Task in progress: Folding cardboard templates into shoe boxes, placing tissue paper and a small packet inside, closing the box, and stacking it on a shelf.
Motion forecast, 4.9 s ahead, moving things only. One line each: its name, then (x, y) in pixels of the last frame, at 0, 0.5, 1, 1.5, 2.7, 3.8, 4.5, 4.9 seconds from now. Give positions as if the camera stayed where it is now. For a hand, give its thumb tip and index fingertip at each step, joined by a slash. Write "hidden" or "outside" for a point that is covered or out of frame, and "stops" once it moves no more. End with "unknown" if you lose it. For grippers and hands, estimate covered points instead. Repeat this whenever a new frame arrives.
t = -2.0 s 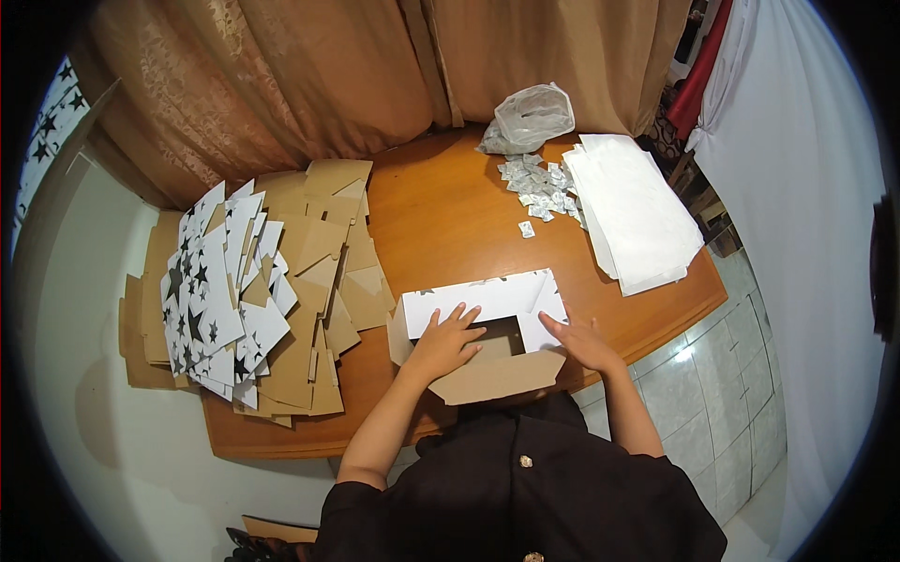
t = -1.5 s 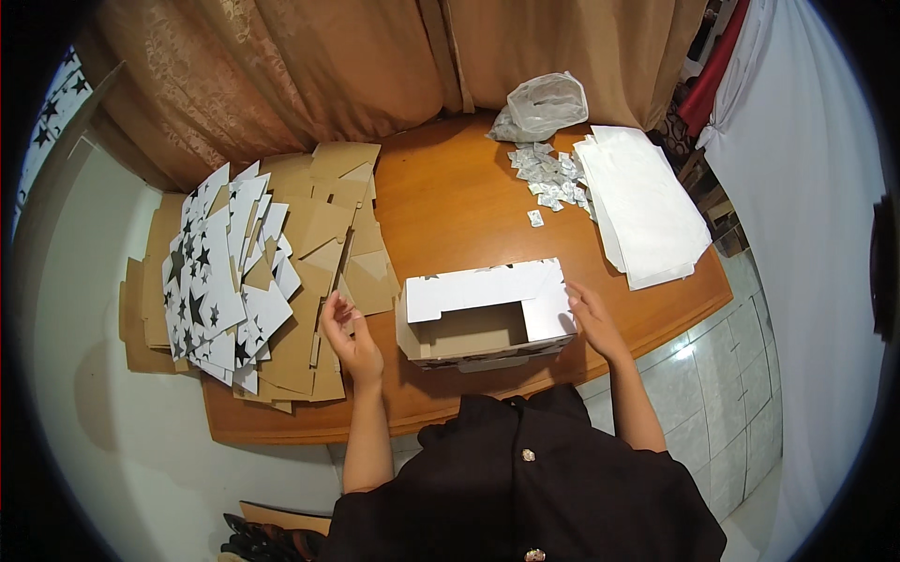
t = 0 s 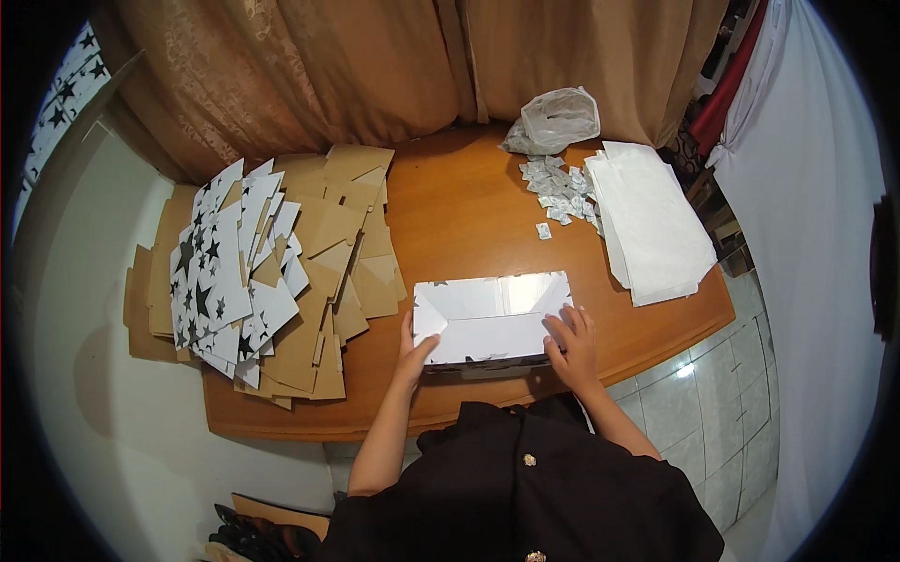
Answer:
star-patterned shoe box: (492, 320) (462, 306) (558, 296) (535, 335) (548, 301) (567, 246) (662, 221) (662, 221)
white tissue paper sheet: (655, 221) (655, 221) (655, 221) (655, 221) (655, 221) (655, 221) (659, 221) (673, 217)
left hand: (435, 339)/(410, 309) (416, 333)/(371, 290) (541, 359)/(491, 321) (523, 349)/(521, 342) (515, 373)/(507, 365) (443, 338)/(442, 344) (541, 290)/(543, 285) (633, 282)/(639, 270)
right hand: (551, 342)/(548, 325) (528, 334)/(527, 311) (594, 276)/(621, 237) (605, 315)/(629, 279) (573, 266)/(586, 252) (552, 313)/(553, 278) (627, 285)/(632, 277) (653, 270)/(656, 264)

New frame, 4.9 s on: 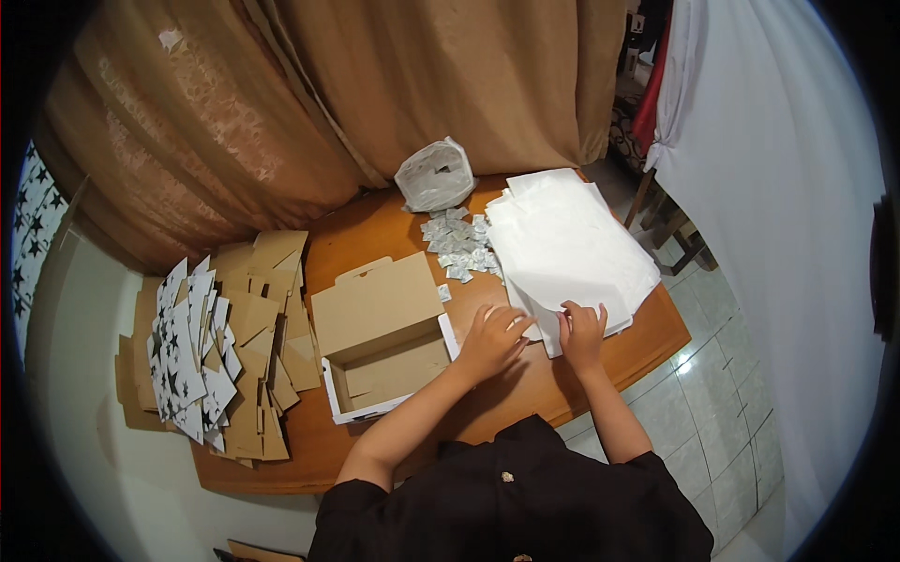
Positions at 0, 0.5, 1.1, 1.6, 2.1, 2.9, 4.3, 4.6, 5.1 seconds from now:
white tissue paper sheet: (574, 256) (554, 264) (376, 357) (396, 358) (406, 382) (395, 368) (391, 375) (402, 375) (399, 373)
left hand: (527, 339)/(531, 326) (461, 270)/(472, 256) (320, 318)/(327, 326) (417, 385)/(417, 359) (428, 381)/(435, 363) (399, 385)/(404, 365) (394, 405)/(395, 402) (394, 385)/(395, 378) (369, 378)/(369, 371)
right hand: (562, 316)/(564, 309) (589, 313)/(655, 289) (444, 384)/(463, 393) (452, 384)/(471, 385) (477, 315)/(481, 316) (473, 319)/(472, 315) (441, 379)/(442, 380) (439, 371)/(442, 364) (448, 376)/(447, 359)

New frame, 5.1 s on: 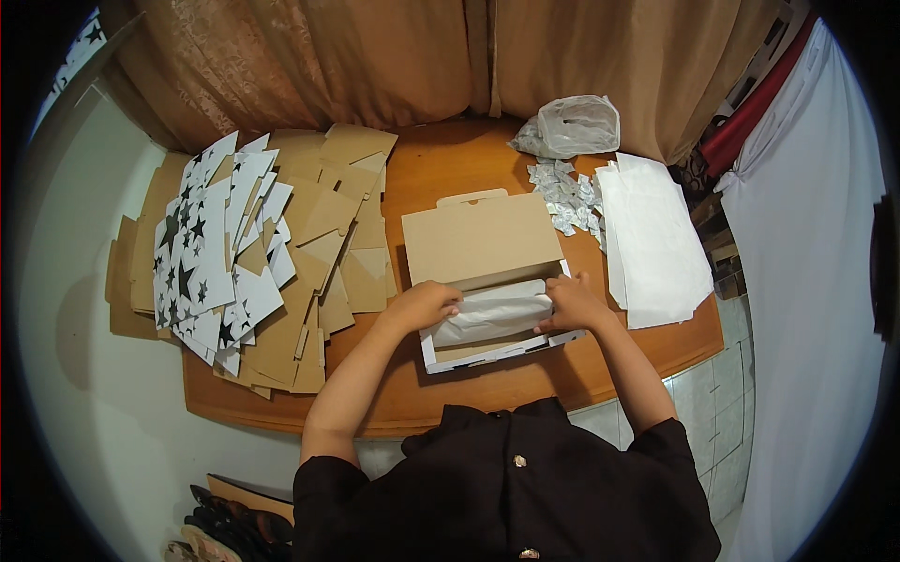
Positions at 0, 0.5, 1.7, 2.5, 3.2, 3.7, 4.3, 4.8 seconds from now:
star-patterned shoe box: (491, 292) (491, 292) (492, 291) (490, 306) (477, 297) (475, 280) (474, 273) (472, 272)
left hand: (457, 312)/(456, 304) (463, 308)/(463, 299) (405, 268)/(421, 264) (483, 363)/(478, 347) (475, 377)/(479, 370) (452, 325)/(437, 305) (444, 313)/(433, 285) (445, 320)/(441, 299)
right hand: (544, 325)/(544, 308) (567, 301)/(554, 295) (573, 241)/(569, 238) (545, 332)/(556, 305) (523, 325)/(530, 310) (520, 308)/(527, 296) (519, 303)/(525, 293) (519, 312)/(521, 299)

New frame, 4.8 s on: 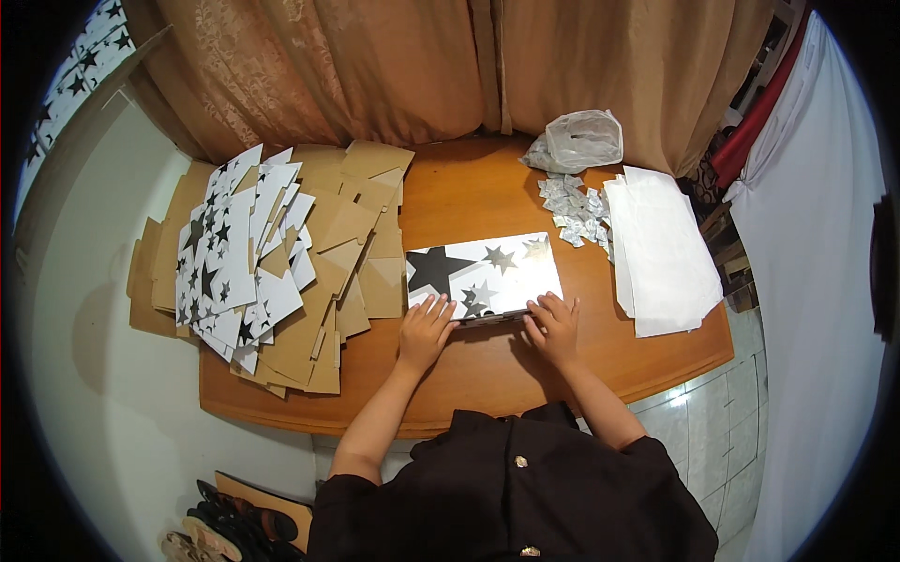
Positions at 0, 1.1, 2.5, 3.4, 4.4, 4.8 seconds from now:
star-patterned shoe box: (482, 280) (483, 275) (481, 272) (487, 336) hidden hidden
left hand: (457, 326)/(453, 306) (477, 315)/(462, 298) (472, 309)/(471, 296) (473, 386)/(450, 360) unknown
right hand: (528, 319)/(530, 306) (498, 310)/(501, 297) (499, 307)/(505, 298) (539, 365)/(533, 351) unknown

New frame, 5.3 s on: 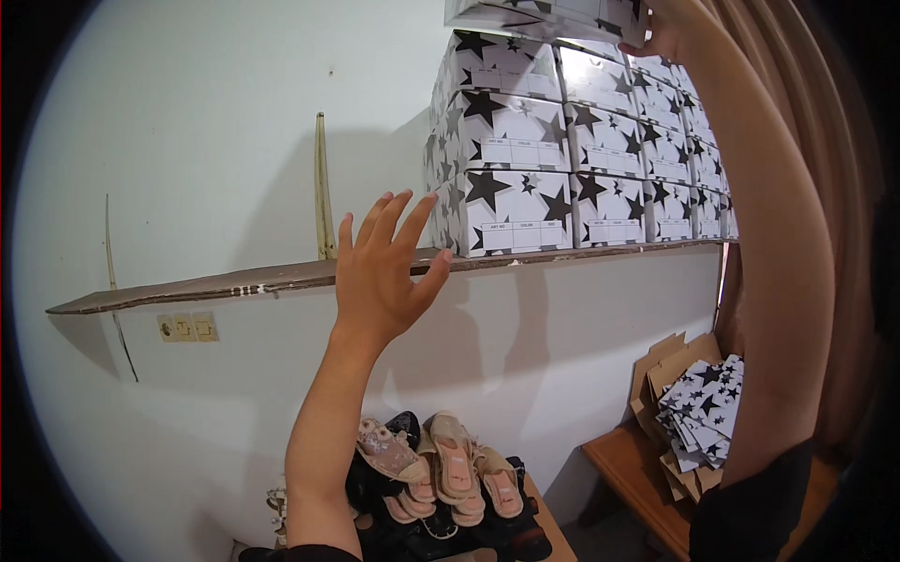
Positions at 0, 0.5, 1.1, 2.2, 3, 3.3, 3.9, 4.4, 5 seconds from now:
star-patterned shoe box: (541, 17) (508, 19) (506, 12) hidden hidden hidden hidden hidden hidden
star-patterned cardboard box template: (703, 396) (703, 396) (703, 396) (703, 396) (716, 394) (725, 383) (810, 425) hidden hidden
left hand: (438, 253)/(425, 198) (448, 255)/(430, 199) (454, 258)/(432, 206) (658, 498)/(662, 488) (716, 457)/(725, 440) (717, 408)/(723, 402) (762, 396)/(760, 394) (803, 427)/(802, 440) (765, 475)/(762, 487)
right hand: outside outside (461, 20)/outside (710, 499)/(711, 495) (712, 480)/(720, 467) (723, 481)/(729, 472) unknown

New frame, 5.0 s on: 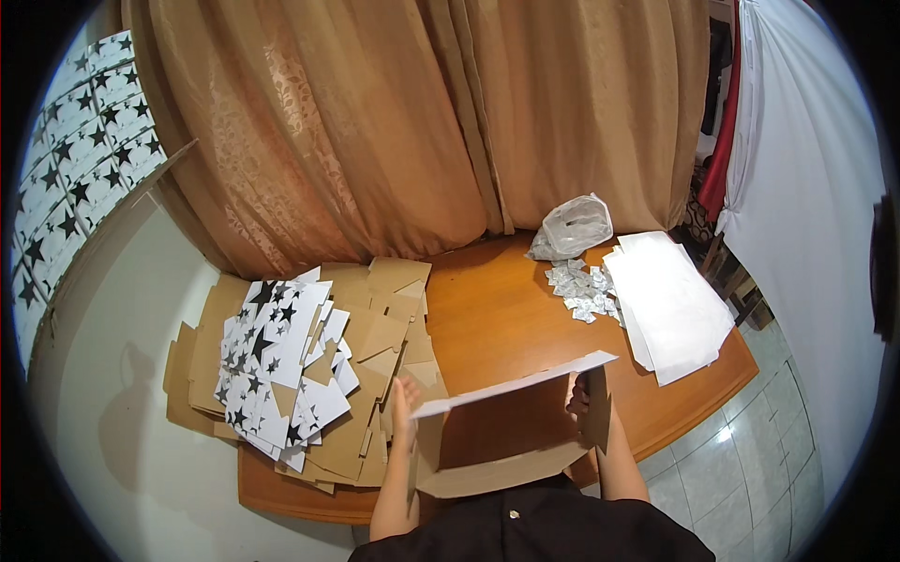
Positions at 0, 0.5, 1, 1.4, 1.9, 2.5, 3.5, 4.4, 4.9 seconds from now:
star-patterned cardboard box template: (509, 429) (503, 421) (507, 433) (511, 430) (521, 413) (512, 410) (524, 399) (510, 405) (507, 407)
left hand: (391, 380)/(408, 379) (431, 412)/(461, 425) (412, 392)/(428, 398) (415, 391)/(427, 406) (443, 396)/(455, 405) (463, 411)/(451, 387) (501, 383)/(488, 334) (465, 415)/(468, 399) (475, 410)/(452, 378)
right hand: (592, 368)/(582, 389) (605, 359)/(587, 366) (614, 392)/(593, 380) (607, 386)/(589, 381) (591, 376)/(592, 383) (595, 405)/(596, 368) (618, 392)/(613, 373) (569, 409)/(566, 404) (581, 416)/(582, 403)

